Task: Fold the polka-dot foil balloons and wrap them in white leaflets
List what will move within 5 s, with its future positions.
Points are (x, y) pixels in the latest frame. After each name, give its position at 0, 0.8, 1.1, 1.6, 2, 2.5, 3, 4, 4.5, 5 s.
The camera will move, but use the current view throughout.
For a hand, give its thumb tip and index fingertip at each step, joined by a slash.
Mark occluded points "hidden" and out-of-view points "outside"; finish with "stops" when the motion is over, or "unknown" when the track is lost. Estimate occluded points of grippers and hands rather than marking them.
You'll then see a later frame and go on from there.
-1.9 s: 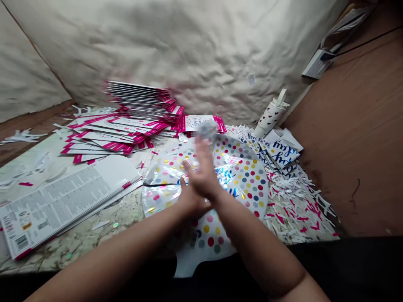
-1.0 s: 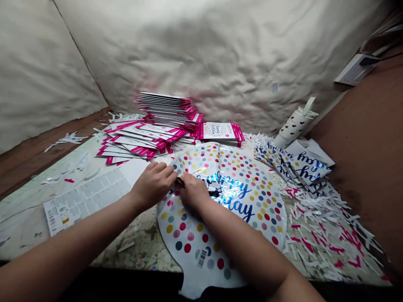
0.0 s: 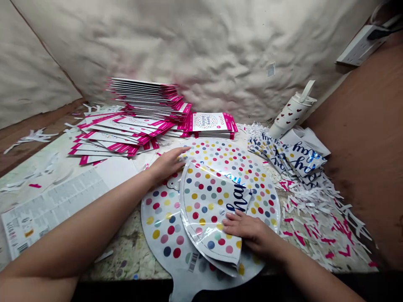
polka-dot foil birthday balloon: (214, 206) (216, 209) (217, 195) (220, 194) (221, 193) (223, 221) (222, 202) (219, 193) (372, 136) (301, 151)
left hand: (186, 165)/(191, 151) (236, 209)/(245, 194) (227, 181)/(228, 170) (227, 236)/(225, 203) (226, 236)/(228, 206) (206, 224)/(225, 215) (204, 216)/(206, 219) (214, 201)/(204, 199) (239, 283)/(262, 264) (223, 267)/(233, 271)
right hand: (237, 236)/(223, 230) (251, 241)/(239, 238) (252, 205)/(255, 214) (253, 197)/(254, 195) (247, 225)/(237, 206) (248, 225)/(262, 197) (235, 214)/(230, 217) (211, 193)/(210, 177) (335, 153)/(354, 137) (291, 148)/(295, 142)

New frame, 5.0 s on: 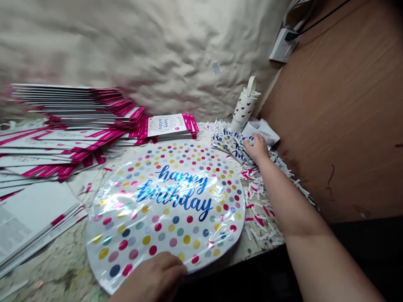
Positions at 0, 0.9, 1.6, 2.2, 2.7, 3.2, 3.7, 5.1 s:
polka-dot foil birthday balloon: (173, 195) (173, 207) (173, 177) (166, 176) (164, 174) (140, 182) (138, 177) (194, 159)
left hand: (177, 282)/(190, 281) (88, 274)/(109, 228) (108, 190)/(108, 187) (144, 223)/(141, 198) (165, 217)/(154, 190) unknown
right hand: (244, 141)/(247, 135) (208, 261)/(187, 254) (222, 180)/(228, 186) (154, 200)/(162, 175) (221, 199)/(224, 182) (147, 177)/(162, 147) (119, 221)/(107, 202) (197, 227)/(180, 216)

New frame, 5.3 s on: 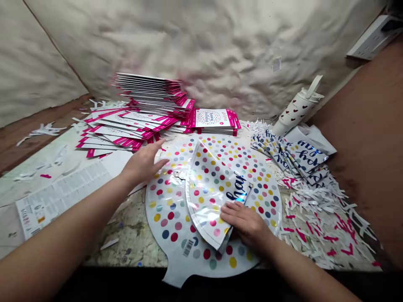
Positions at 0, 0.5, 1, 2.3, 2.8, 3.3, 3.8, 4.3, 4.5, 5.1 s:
polka-dot foil birthday balloon: (215, 191) (210, 194) (209, 194) (206, 180) (216, 219) (213, 220) (221, 192) (223, 194) (221, 192) (366, 129)
left hand: (169, 159)/(165, 140) (197, 157)/(198, 152) (216, 182)/(225, 180) (213, 215)/(213, 190) (203, 226)/(220, 215) (200, 227)/(209, 219) (211, 189)/(201, 200) (207, 186)/(199, 188) (209, 201)/(197, 200) (227, 279)/(256, 253)
right hand: (233, 221)/(219, 215) (236, 222)/(226, 221) (237, 221)/(227, 222) (234, 200)/(227, 191) (233, 219)/(241, 189) (232, 229)/(222, 226) (239, 194)/(241, 184) (207, 196)/(207, 177) (211, 195)/(208, 178) (336, 145)/(359, 124)

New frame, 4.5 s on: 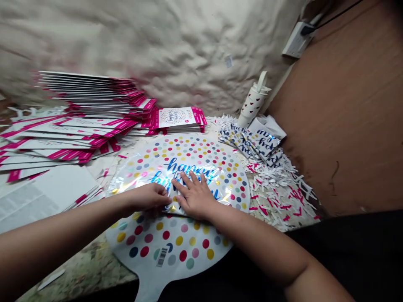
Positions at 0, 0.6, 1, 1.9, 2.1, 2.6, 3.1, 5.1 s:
polka-dot foil birthday balloon: (188, 191) (294, 116) (257, 140) (264, 141) stops
polka-dot foil birthday balloon: (181, 193) (181, 193) (181, 193) (184, 187) (182, 193) (183, 191) (179, 168) (137, 174)
left hand: (176, 202)/(164, 205) (198, 273)/(224, 240) (189, 254)/(202, 249) (116, 256)/(130, 232) (131, 240)/(136, 210) (128, 240)/(149, 211) (133, 177)/(127, 175) (148, 231)/(152, 229)
right hand: (178, 196)/(175, 179) (278, 131)/(291, 112) (249, 136)/(256, 130) (207, 216)/(205, 221) (204, 231)/(198, 233) (247, 212)/(228, 202) (229, 164)/(234, 169) (149, 206)/(128, 194)

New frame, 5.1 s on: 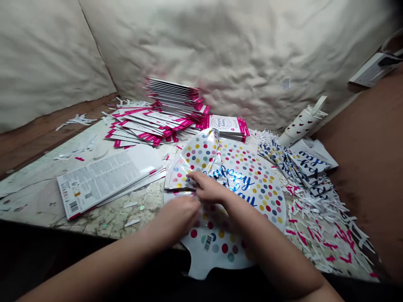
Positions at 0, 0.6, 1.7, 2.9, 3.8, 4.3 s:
polka-dot foil birthday balloon: (196, 161) (235, 133) (225, 188) (223, 191) (221, 182) (212, 178)
left hand: (198, 210)/(199, 210) (193, 214)/(195, 178) (198, 153)/(196, 153) (226, 194)/(229, 175) (207, 193)/(216, 187) (219, 216)/(217, 192)
right hand: (198, 190)/(185, 175) (252, 144)/(247, 139) (248, 217)/(236, 212) (248, 221)/(238, 216) (248, 199)/(243, 204) (239, 175)/(241, 170)

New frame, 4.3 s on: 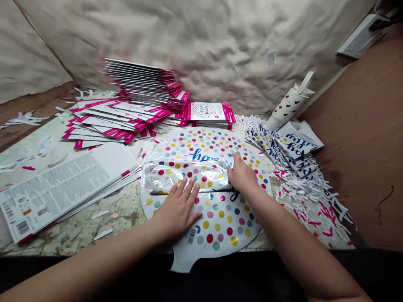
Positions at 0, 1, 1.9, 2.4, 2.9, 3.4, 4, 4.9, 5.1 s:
polka-dot foil birthday balloon: (189, 177) (212, 211) (199, 181) (210, 169) (305, 133) (300, 149) stops
polka-dot foil birthday balloon: (207, 186) (207, 186) (207, 186) (207, 186) (207, 186) (210, 173) (208, 179) (205, 185) (205, 184)
left hand: (204, 214)/(201, 188) (192, 214)/(213, 210) (197, 187)/(185, 191) (202, 176)/(199, 181) (217, 236)/(244, 232) (218, 231)/(209, 222) (218, 220)/(214, 221) (174, 227)/(180, 235) (160, 232)/(179, 210)
right hand: (224, 167)/(226, 161) (232, 211)/(235, 184) (192, 180)/(189, 166) (200, 186)/(197, 162) (293, 143)/(295, 131) (243, 219)/(234, 207) (221, 234)/(230, 225) (260, 217)/(245, 197) (263, 211)/(247, 199)

